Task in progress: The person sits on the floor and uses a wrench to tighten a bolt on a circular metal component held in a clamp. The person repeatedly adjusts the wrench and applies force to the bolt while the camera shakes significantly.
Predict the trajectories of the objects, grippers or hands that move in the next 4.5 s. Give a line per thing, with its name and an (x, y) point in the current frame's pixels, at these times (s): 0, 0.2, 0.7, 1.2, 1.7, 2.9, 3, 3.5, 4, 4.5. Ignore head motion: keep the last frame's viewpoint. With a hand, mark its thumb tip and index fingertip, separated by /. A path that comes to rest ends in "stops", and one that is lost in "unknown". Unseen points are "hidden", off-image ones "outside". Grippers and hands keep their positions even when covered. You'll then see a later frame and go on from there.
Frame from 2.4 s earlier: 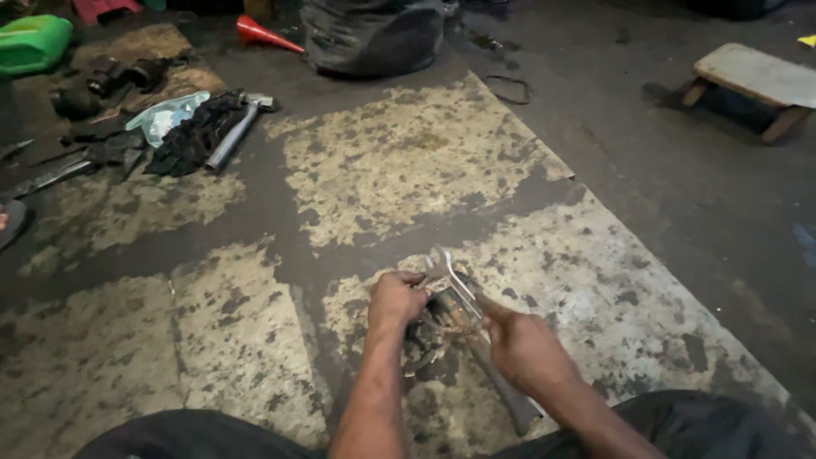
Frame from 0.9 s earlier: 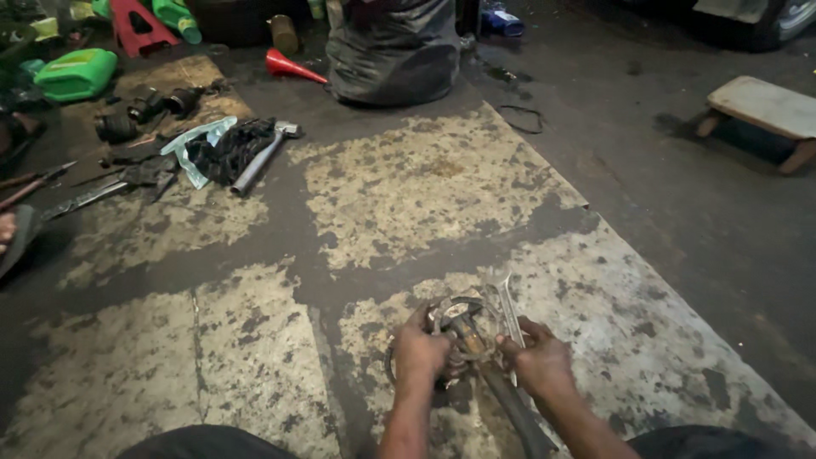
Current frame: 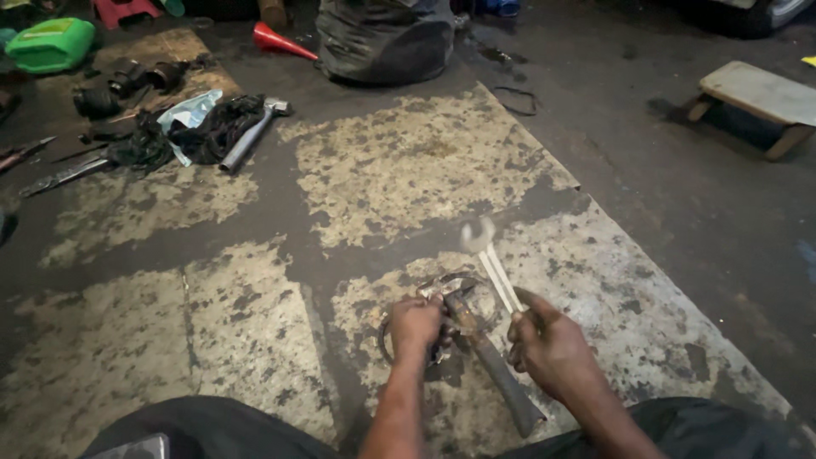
silver open-ended wrench: (506, 292) (500, 318) (496, 281) (487, 314) (492, 298) (485, 311) (487, 321) (501, 275) (486, 317) (500, 284)
right hand: (515, 318)/(516, 294) (509, 331)/(499, 306) (509, 318)/(510, 281) (502, 326)/(495, 297) (508, 319)/(508, 303) (500, 330)/(495, 299) (488, 334)/(490, 298) (510, 314)/(512, 277) (481, 331)/(484, 290) (515, 315)/(512, 282)

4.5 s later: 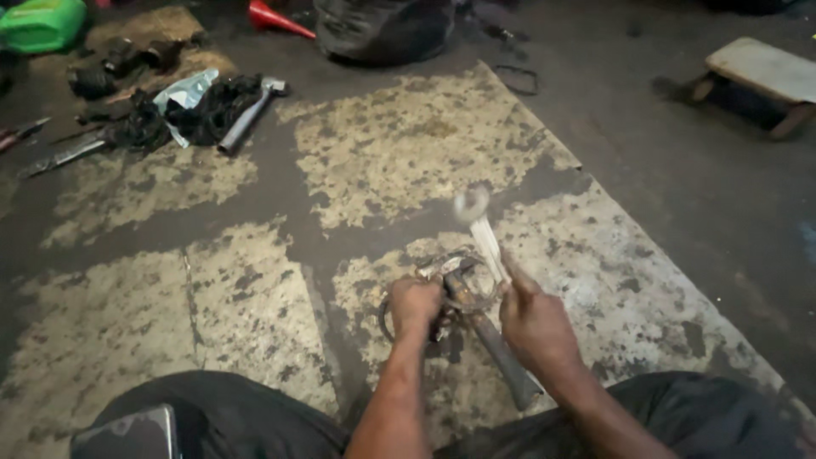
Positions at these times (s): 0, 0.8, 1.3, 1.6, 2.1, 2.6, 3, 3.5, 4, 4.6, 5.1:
silver open-ended wrench: (496, 264) (490, 273) (488, 279) (490, 285) (494, 258) (492, 278) (500, 256) (525, 270) (502, 275) (509, 276) (495, 325)
tabbed metal ring plate: (467, 280) (464, 284) (462, 285) (462, 282) (464, 281) (464, 287) (465, 277) (469, 281) (469, 282) (471, 284) (453, 329)
left hand: (437, 276)/(433, 293) (438, 279)/(436, 297) (441, 274)/(428, 289) (440, 271)/(427, 286) (437, 277)/(438, 299) (443, 276)/(427, 288) (435, 280)/(431, 297) (440, 277)/(424, 286) (447, 276)/(445, 298) (446, 276)/(440, 290) (444, 261)/(438, 274)
right hand: (511, 295)/(508, 262) (493, 289)/(495, 289) (498, 293)/(500, 285) (501, 294)/(494, 265) (503, 290)/(502, 255) (504, 298)/(501, 268) (512, 284)/(509, 252) (501, 277)/(517, 263) (496, 286)/(499, 268) (505, 288)/(506, 268) (497, 350)/(499, 321)

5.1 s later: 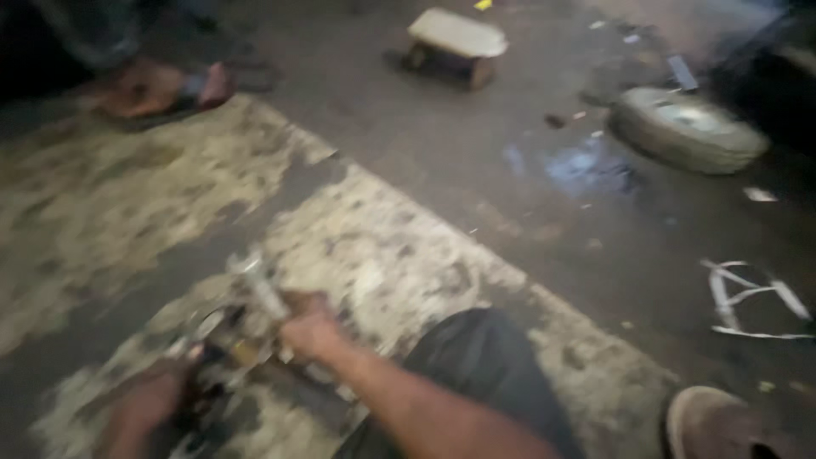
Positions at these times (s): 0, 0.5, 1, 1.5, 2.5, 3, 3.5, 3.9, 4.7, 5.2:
silver open-ended wrench: (275, 306) (264, 227) (240, 245) (204, 239) (207, 237) (220, 272) (205, 264) (208, 243) (201, 240) (215, 286)
tabbed metal ring plate: (223, 335) (215, 265) (198, 278) (205, 277) stops
left hand: (175, 264)/(178, 280) (173, 272)/(184, 285) (157, 284)/(159, 297) (163, 281)/(164, 303) (165, 283)/(164, 303) (171, 281)/(170, 300) (164, 277)/(164, 295) (165, 281)/(163, 297) (169, 283)/(166, 300) (171, 285)/(170, 299)
right hand: (284, 333)/(282, 298) (267, 251)/(271, 213) (262, 268)/(235, 239) (230, 270)/(219, 237) (234, 280)/(224, 236) (238, 277)/(223, 244) (227, 280)/(202, 244) (242, 278)/(221, 243) (230, 283)/(213, 237) (243, 310)/(215, 259)

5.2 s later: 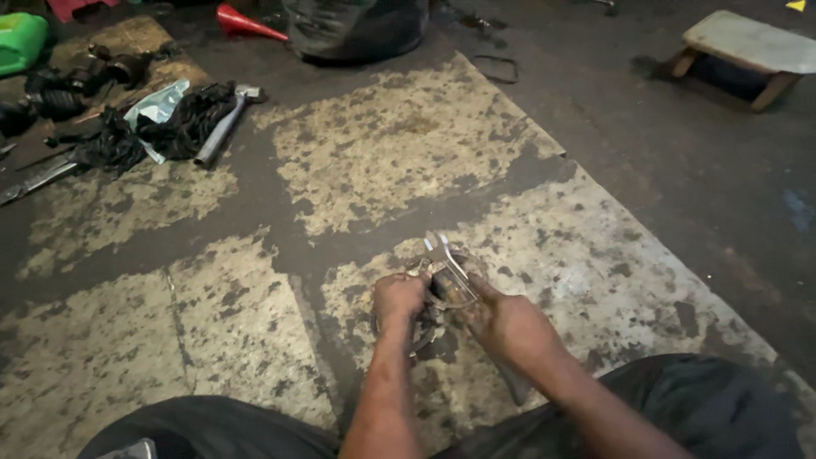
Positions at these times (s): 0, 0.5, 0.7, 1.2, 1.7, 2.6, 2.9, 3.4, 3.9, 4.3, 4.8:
silver open-ended wrench: (469, 289) (479, 256) (468, 287) (473, 258) (465, 291) (471, 262) (465, 289) (468, 275) (469, 267) (470, 258) (470, 291)
right hand: (485, 316)/(474, 269) (493, 293)/(487, 254) (485, 304)/(473, 271) (486, 295)/(482, 256) (482, 306)/(472, 274) (483, 304)/(479, 261) (476, 305)/(471, 275) (484, 298)/(476, 264) (485, 298)/(479, 263) (483, 297)/(477, 258) (482, 299)/(472, 270)

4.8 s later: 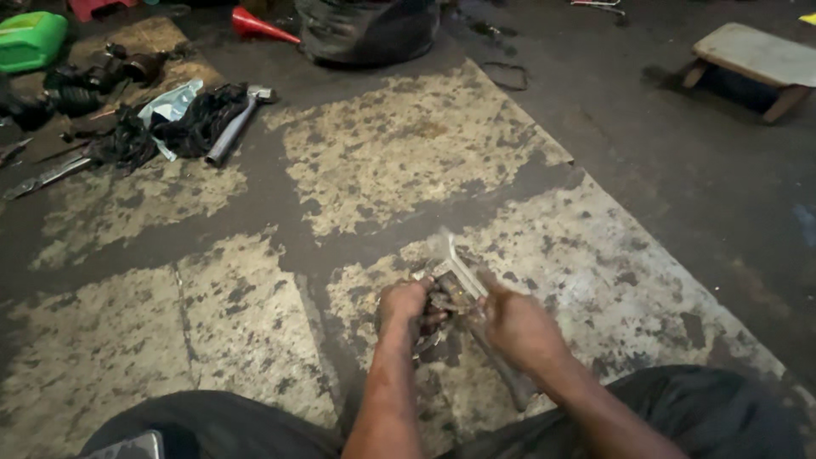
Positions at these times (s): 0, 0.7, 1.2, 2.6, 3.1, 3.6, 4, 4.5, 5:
silver open-ended wrench: (477, 291) (489, 255) (479, 282) (471, 255) (480, 281) (477, 254) (475, 291) (514, 299) (519, 307)
tabbed metal ring plate: (453, 286) (458, 283) (453, 280) (451, 279) (448, 279) (452, 280) (455, 284) (443, 251) (466, 245)
left hand: (430, 273)/(433, 285) (432, 275)/(435, 287) (431, 282)/(436, 292) (428, 282)/(424, 293) (425, 274)/(428, 282) (427, 284)/(426, 287) (429, 284)/(428, 285) (415, 262)/(416, 261) (432, 258)/(439, 256)
right hand: (488, 299)/(479, 270) (497, 293)/(494, 258) (490, 298)/(485, 263) (485, 296)/(474, 262) (492, 297)/(484, 263) (492, 288)/(490, 264) (497, 301)/(486, 269) (505, 281)/(517, 256) (495, 270)/(490, 277)

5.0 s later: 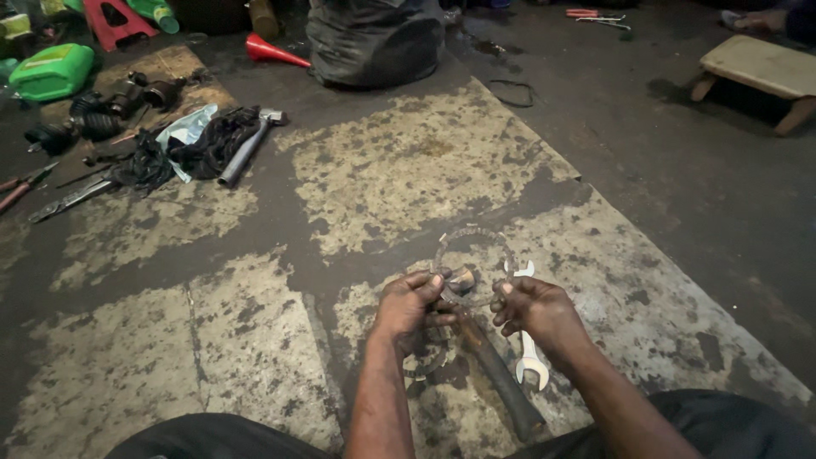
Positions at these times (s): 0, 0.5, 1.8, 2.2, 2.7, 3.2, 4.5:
silver open-ended wrench: (527, 329) (527, 329) (502, 313) (502, 312) (495, 309) (489, 312) (484, 291)
tabbed metal ring plate: (473, 265) (458, 291) (428, 275) (425, 271) (420, 270) stops
left hand: (439, 279)/(446, 277) (431, 287)/(423, 273) (397, 276)/(383, 263) (426, 289)/(398, 288) (405, 289)/(391, 278) (409, 287)/(399, 277) (410, 291)/(396, 286)
right hand: (503, 291)/(497, 299) (504, 304)/(500, 283) (516, 333)/(503, 308) (509, 328)/(502, 302) (506, 326)/(501, 305) (501, 322)/(498, 301) (497, 328)/(496, 287)

